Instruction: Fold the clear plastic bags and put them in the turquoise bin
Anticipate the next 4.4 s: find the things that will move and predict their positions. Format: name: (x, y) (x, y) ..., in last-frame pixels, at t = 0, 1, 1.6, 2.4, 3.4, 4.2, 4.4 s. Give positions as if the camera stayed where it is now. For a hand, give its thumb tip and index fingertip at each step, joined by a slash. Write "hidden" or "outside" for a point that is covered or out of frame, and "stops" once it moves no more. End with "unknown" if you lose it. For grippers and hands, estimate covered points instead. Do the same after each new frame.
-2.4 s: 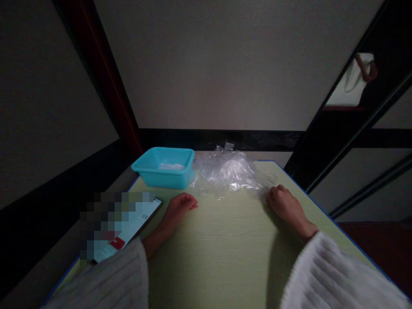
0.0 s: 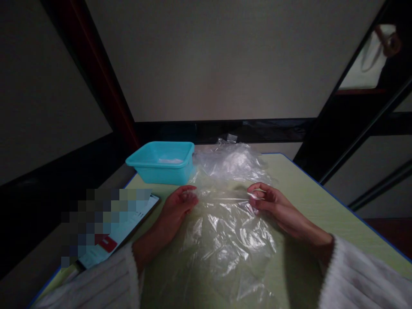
clear plastic bag: (227, 243) (235, 222) (233, 258) (225, 253) (233, 250) (226, 251) (226, 250)
left hand: (201, 198)/(196, 190) (215, 212)/(208, 192) (213, 223)/(210, 193) (186, 208)/(189, 184) (228, 272)/(242, 237) (220, 264)/(231, 232) (220, 262)/(232, 230)
right hand: (247, 204)/(249, 193) (227, 247)/(217, 246) (243, 209)/(243, 211) (237, 213)/(251, 214) (255, 209)/(255, 197) (249, 221)/(244, 193) (255, 242)/(241, 190)

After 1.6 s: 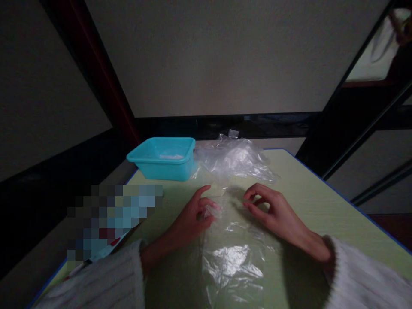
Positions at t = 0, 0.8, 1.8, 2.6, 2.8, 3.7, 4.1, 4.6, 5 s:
clear plastic bag: (236, 251) (228, 246) (236, 245) (228, 244) (228, 244) (228, 241) (232, 239) (234, 238) (237, 244)
left hand: (215, 218)/(212, 188) (187, 204)/(190, 179) (230, 265)/(244, 232) (222, 258)/(233, 226) (222, 256)/(234, 225) (236, 292)/(251, 245) unknown
right hand: (245, 204)/(245, 206) (239, 208)/(253, 209) (257, 204)/(257, 192) (251, 216)/(246, 188) (256, 237)/(243, 185) (246, 250)/(230, 195) (266, 230)/(253, 181) (254, 194)/(246, 181) (232, 243)/(212, 234)

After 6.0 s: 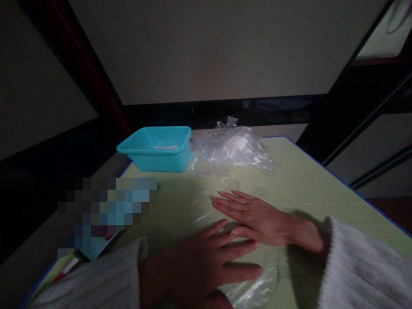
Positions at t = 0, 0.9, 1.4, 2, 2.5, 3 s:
clear plastic bag: (236, 233) (235, 233) (234, 233) (236, 229) (235, 225) (226, 217)
left hand: outside/(262, 275) outside/(263, 276) outside/(257, 257) (227, 280)/(241, 234) (213, 264)/(222, 228) (212, 231)/(217, 213)
right hand: (230, 236)/(213, 206) (233, 206)/(223, 185) (233, 207)/(223, 183) (240, 198)/(233, 177) (238, 200)/(236, 177) (264, 270)/(230, 197)

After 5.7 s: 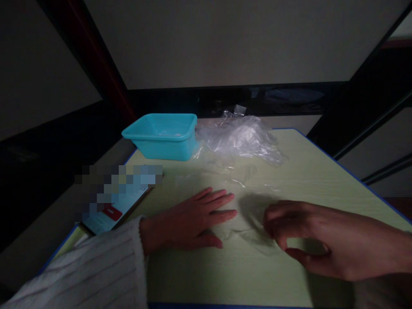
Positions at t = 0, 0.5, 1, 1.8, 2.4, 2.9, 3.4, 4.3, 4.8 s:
clear plastic bag: (230, 209) (234, 213) (233, 212) (230, 211) (230, 211) (231, 211) (233, 214) (244, 230) (243, 223)
left hand: (225, 253)/(237, 215) (231, 268)/(243, 221) (237, 281)/(249, 232) (241, 300)/(260, 250) (250, 295)/(265, 241) (249, 293)/(263, 236) (237, 258)/(244, 209) (248, 287)/(259, 231) (242, 263)/(247, 213)

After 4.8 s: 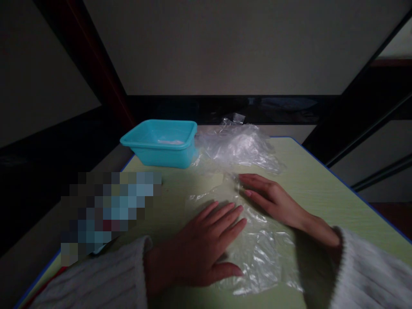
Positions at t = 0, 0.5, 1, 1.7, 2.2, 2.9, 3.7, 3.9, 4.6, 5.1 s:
clear plastic bag: (243, 236) (241, 231) (238, 236) (240, 237) (239, 229) (239, 224) (235, 220) stops
left hand: (244, 280)/(248, 225) (232, 240)/(233, 213) (218, 216)/(222, 210) (216, 215)/(221, 194) (214, 214)/(218, 190) (212, 217)/(215, 192) (215, 216)/(218, 191) (215, 216)/(219, 191) (218, 220)/(219, 189) (232, 248)/(229, 201)
right hand: (244, 191)/(234, 180) (248, 183)/(245, 180) (249, 218)/(236, 197) (253, 208)/(244, 205) (264, 195)/(251, 188) (270, 190)/(260, 186) (243, 220)/(239, 186) (246, 218)/(239, 186) (256, 226)/(243, 182) (242, 243)/(231, 191)

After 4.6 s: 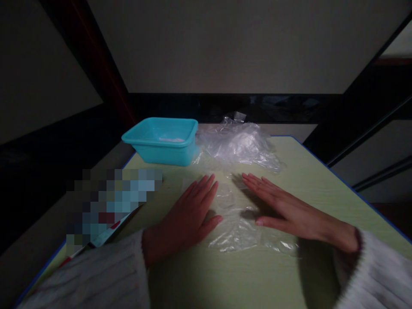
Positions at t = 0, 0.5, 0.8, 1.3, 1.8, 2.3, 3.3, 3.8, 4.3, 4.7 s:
clear plastic bag: (235, 217) (234, 216) (233, 216) (235, 218) (237, 244) (251, 255) (248, 256) (244, 247) (241, 246) (242, 224)
left hand: (219, 217)/(219, 186) (232, 244)/(229, 199) (231, 242)/(229, 198) (216, 214)/(222, 207) (237, 260)/(238, 245) outside/(260, 273) (215, 215)/(222, 215) (215, 214)/(222, 221) (217, 217)/(224, 220) (212, 199)/(223, 215)
right hand: (256, 223)/(244, 179) (242, 239)/(231, 189) (243, 238)/(233, 190) (252, 203)/(239, 197) (250, 206)/(235, 195) (247, 217)/(224, 205) (263, 223)/(246, 228) unknown

